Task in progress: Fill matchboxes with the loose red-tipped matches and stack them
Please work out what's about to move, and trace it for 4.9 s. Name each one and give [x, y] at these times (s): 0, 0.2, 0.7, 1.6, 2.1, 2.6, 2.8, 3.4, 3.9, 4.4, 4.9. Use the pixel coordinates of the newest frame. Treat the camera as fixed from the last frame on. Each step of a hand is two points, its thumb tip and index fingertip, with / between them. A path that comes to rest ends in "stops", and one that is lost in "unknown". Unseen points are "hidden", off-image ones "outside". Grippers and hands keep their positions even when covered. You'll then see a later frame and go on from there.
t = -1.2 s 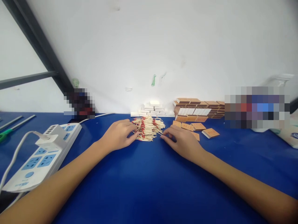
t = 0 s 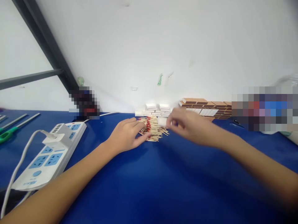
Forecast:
white matchbox tray: [162, 122] [160, 150] [160, 150] [160, 149] [159, 148] [162, 150] [161, 149] [162, 149] [161, 148] [160, 149] [163, 152]
pinch of red-tipped matches: hidden hidden [165, 130] [163, 144] [161, 149] [162, 152] [162, 152] [162, 152] hidden hidden hidden
pinch of red-tipped matches: hidden hidden hidden hidden hidden [167, 134] [169, 132] [166, 133] [162, 145] [161, 150] hidden
left hand: [150, 134]/[145, 130] [161, 161]/[153, 143] [160, 157]/[158, 148] [158, 154]/[155, 146] [158, 153]/[157, 143] [159, 156]/[157, 146] [158, 154]/[157, 144] [158, 155]/[157, 145] [158, 154]/[156, 145] [159, 153]/[157, 146] [159, 158]/[157, 150]
right hand: [169, 126]/[169, 128] [165, 150]/[166, 151] [167, 131]/[171, 134] [169, 142]/[171, 145] [166, 146]/[167, 148] [170, 132]/[172, 135] [172, 134]/[173, 137] [169, 132]/[172, 135] [169, 143]/[170, 146] [163, 151]/[164, 152] [165, 136]/[166, 136]

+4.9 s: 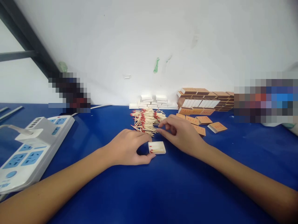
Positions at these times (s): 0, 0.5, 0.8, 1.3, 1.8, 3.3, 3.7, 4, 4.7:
white matchbox tray: [157, 147] [158, 152] [158, 152] [157, 150] [153, 142] [154, 147] [156, 147] stops
pinch of red-tipped matches: hidden hidden hidden [149, 118] [158, 121] [155, 145] [156, 149] hidden hidden
left hand: [152, 154]/[150, 145] [153, 158]/[149, 150] [153, 159]/[150, 149] [153, 157]/[150, 148] [150, 147]/[149, 139] [152, 153]/[148, 147] [152, 152]/[149, 144] stops
right hand: [159, 131]/[161, 130] [148, 121]/[147, 116] [150, 120]/[152, 122] [150, 120]/[153, 120] [159, 123]/[159, 124] [155, 148]/[157, 150] [159, 141]/[158, 146] [181, 136]/[181, 136] [164, 134]/[165, 136]

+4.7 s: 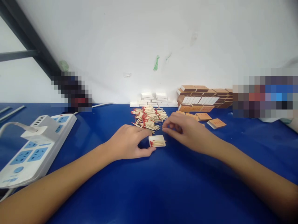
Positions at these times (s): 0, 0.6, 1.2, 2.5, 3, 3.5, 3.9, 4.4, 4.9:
pinch of red-tipped matches: hidden hidden hidden [148, 123] [149, 122] [159, 124] [153, 138] stops
left hand: [153, 148]/[151, 138] [154, 144]/[152, 137] [152, 145]/[149, 138] [154, 153]/[148, 144] [151, 150]/[146, 141] [150, 145]/[146, 138] [151, 145]/[144, 140] stops
right hand: [164, 129]/[165, 131] [167, 122]/[160, 121] [158, 136]/[158, 138] [150, 124]/[153, 125] [151, 123]/[152, 126] [162, 124]/[163, 126] [158, 138]/[157, 141] stops

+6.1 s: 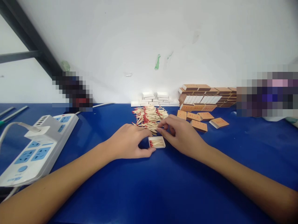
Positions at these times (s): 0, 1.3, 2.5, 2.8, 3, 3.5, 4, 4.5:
pinch of red-tipped matches: hidden hidden [164, 115] [158, 133] [155, 140] [155, 139] [156, 140] hidden
left hand: [154, 149]/[150, 141] [154, 152]/[145, 145] [154, 149]/[145, 143] stops
right hand: [160, 130]/[160, 131] [164, 135]/[166, 137] [168, 117]/[168, 118] [162, 134]/[164, 136] [159, 141]/[158, 142] [162, 140]/[161, 141] [162, 139]/[161, 142] [162, 136]/[162, 137]

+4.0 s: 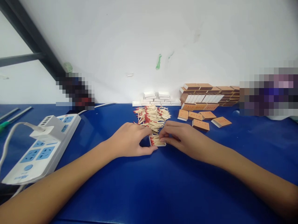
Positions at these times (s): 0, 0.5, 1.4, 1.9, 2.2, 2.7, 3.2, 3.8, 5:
pinch of red-tipped matches: hidden hidden hidden hidden hidden hidden [164, 113] [163, 114] [159, 132]
right hand: [163, 138]/[163, 141] [164, 135]/[164, 136] [162, 140]/[162, 143] [161, 146]/[161, 148] [160, 143]/[162, 147] [162, 134]/[163, 137] [166, 114]/[165, 113] [165, 115]/[165, 116] [164, 133]/[164, 134]

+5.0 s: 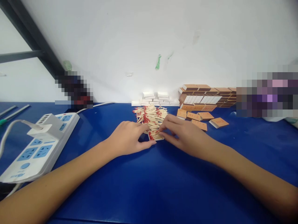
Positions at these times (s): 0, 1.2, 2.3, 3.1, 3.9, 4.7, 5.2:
white matchbox tray: [156, 136] [158, 141] [157, 141] [157, 141] [158, 139] [154, 124] [154, 122]
orange matchbox sleeve: [182, 114] [182, 114] [182, 114] [182, 114] [183, 117] [178, 116] [169, 122]
pinch of red-tipped matches: hidden [159, 118] [157, 139] [156, 140] hidden hidden hidden
left hand: [154, 142]/[146, 135] [156, 147]/[150, 138] [157, 147]/[147, 141] [156, 148]/[146, 142] [156, 146]/[151, 136] [153, 131]/[146, 123] [151, 127]/[147, 119]
right hand: [162, 132]/[162, 133] [161, 122]/[161, 123] [158, 141]/[158, 142] [156, 141]/[156, 140] [182, 112]/[187, 114] [181, 121]/[178, 115] [174, 127]/[168, 119]

